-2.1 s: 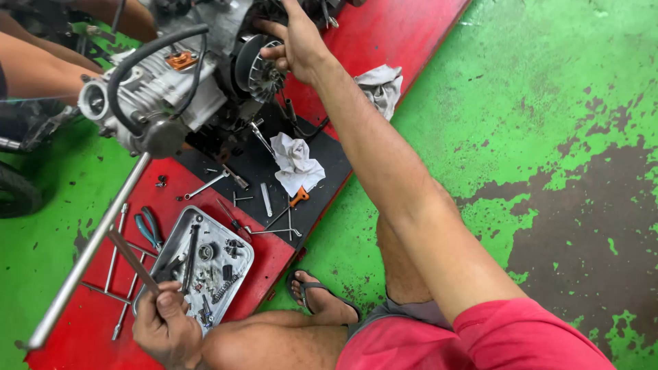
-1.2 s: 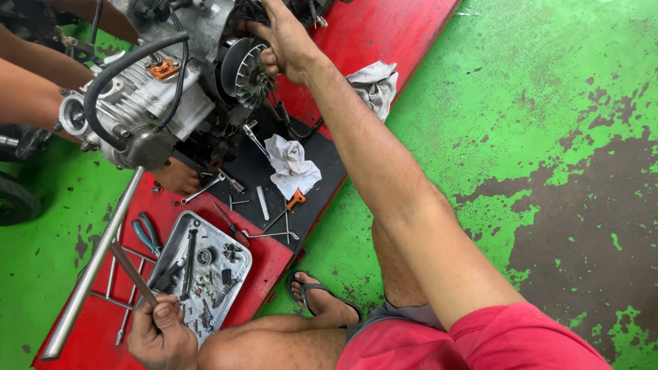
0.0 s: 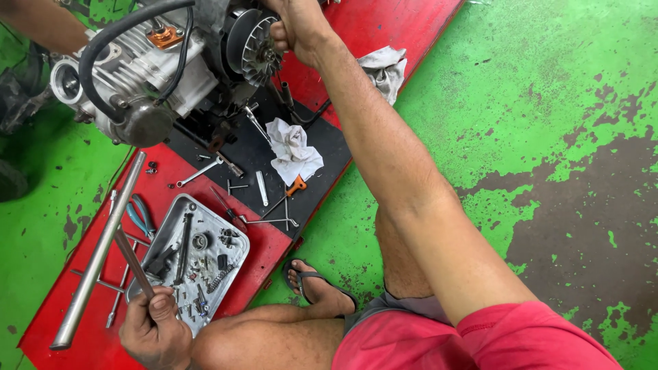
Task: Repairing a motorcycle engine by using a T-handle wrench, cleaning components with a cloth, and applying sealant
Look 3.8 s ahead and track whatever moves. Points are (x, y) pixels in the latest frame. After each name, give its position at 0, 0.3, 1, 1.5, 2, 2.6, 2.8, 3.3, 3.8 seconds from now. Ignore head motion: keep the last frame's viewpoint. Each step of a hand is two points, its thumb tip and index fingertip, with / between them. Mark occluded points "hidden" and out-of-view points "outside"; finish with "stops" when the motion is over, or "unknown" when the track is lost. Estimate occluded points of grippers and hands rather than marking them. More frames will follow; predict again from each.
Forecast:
large steel T-handle wrench: (128, 253) (133, 251) (135, 250) (142, 252) (148, 251) (139, 252) (144, 255) (150, 253) (156, 254)

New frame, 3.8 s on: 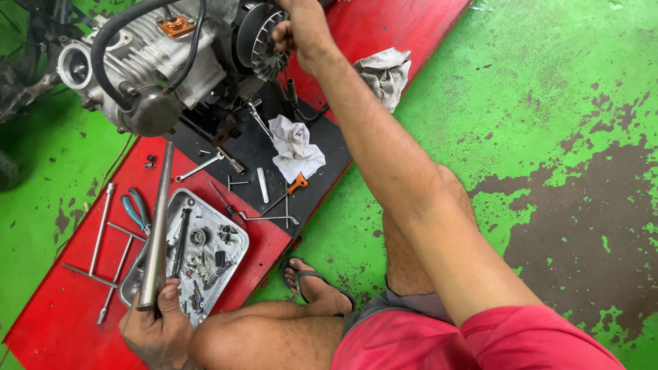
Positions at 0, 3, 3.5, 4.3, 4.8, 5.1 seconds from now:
large steel T-handle wrench: (157, 247) (201, 230) (208, 233) (202, 236) (195, 235) (192, 238)
left hand: (169, 285)/(170, 280) (182, 280)/(178, 279) (189, 278)/(183, 277) (185, 285)/(182, 285) (183, 286)/(176, 285) (181, 285)/(175, 286)

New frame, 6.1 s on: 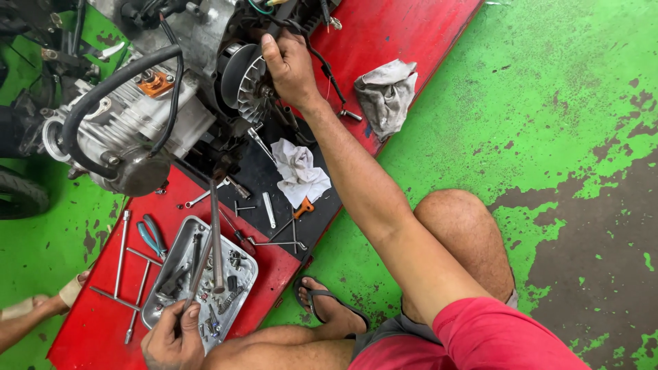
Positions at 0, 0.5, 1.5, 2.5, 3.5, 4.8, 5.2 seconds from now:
large steel T-handle wrench: (205, 257) (207, 257) (209, 265) (209, 274) stops
left hand: (194, 306)/(190, 304) (196, 304)/(193, 302) (197, 314)/(193, 310) (196, 326)/(191, 323) stops
right hand: (264, 38)/(275, 68) (264, 37)/(274, 68) (265, 35)/(279, 63) (248, 51)/(234, 29) (245, 50)/(238, 49) (244, 53)/(236, 41) (243, 54)/(236, 39)

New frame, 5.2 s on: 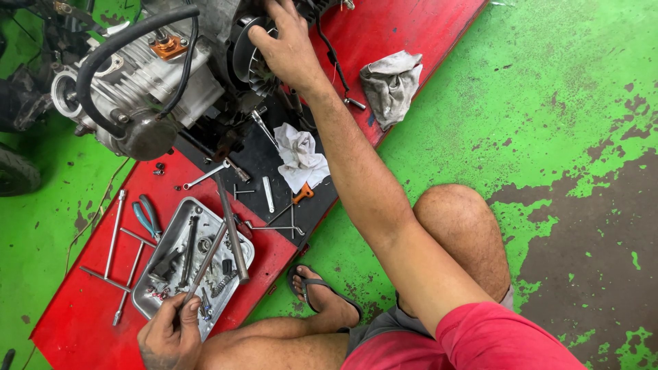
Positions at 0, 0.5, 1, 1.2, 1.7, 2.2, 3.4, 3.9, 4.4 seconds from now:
right hand: (257, 30)/(250, 15) (258, 30)/(248, 14) (258, 30)/(247, 1) (258, 28)/(252, 18) unknown

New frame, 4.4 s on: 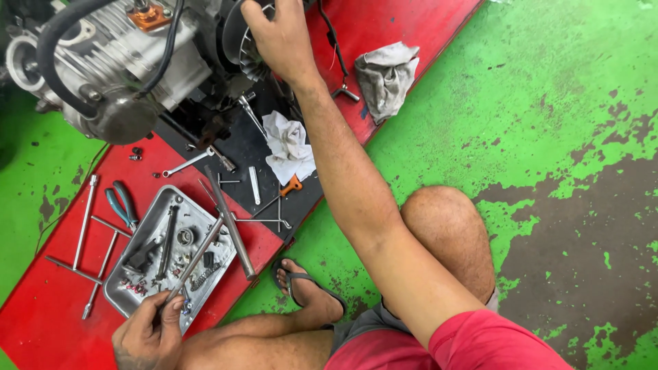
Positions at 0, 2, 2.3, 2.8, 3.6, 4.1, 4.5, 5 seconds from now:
large steel T-handle wrench: (204, 247) (182, 278) (196, 282) (195, 283) (178, 302) (182, 299) (198, 288) (293, 252)
left hand: (179, 299)/(169, 296) (144, 312)/(137, 316) (153, 305)/(151, 307) (153, 306)/(151, 306) (156, 319)/(153, 308) (159, 314)/(155, 309) (163, 311)/(160, 311) (261, 252)/(246, 247)

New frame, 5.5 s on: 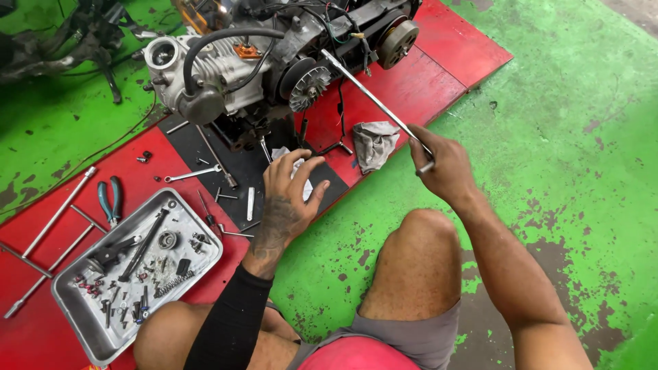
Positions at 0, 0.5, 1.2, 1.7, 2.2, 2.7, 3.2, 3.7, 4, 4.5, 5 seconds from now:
large steel T-handle wrench: (382, 107) (376, 99) (377, 96) (375, 104) (376, 97) (376, 92) (380, 93) (370, 116) (365, 115) (361, 115) (359, 113)
left hand: (327, 181)/(322, 159) (301, 183)/(296, 166) (321, 195)/(319, 185) (327, 201)/(326, 193) (435, 173)/(433, 145) (426, 127)/(428, 154) (440, 128)/(431, 148) (422, 180)/(418, 184) (411, 173)/(408, 176) (389, 186)/(395, 174) (325, 158)/(346, 187)
right hand: (410, 143)/(404, 129) (399, 130)/(395, 117) (406, 127)/(400, 118) (395, 138)/(392, 123) (399, 129)/(395, 114) (399, 129)/(395, 113) (403, 128)/(399, 113) (395, 149)/(391, 134) (384, 141)/(381, 127) (383, 142)/(378, 129) (383, 145)/(376, 130)

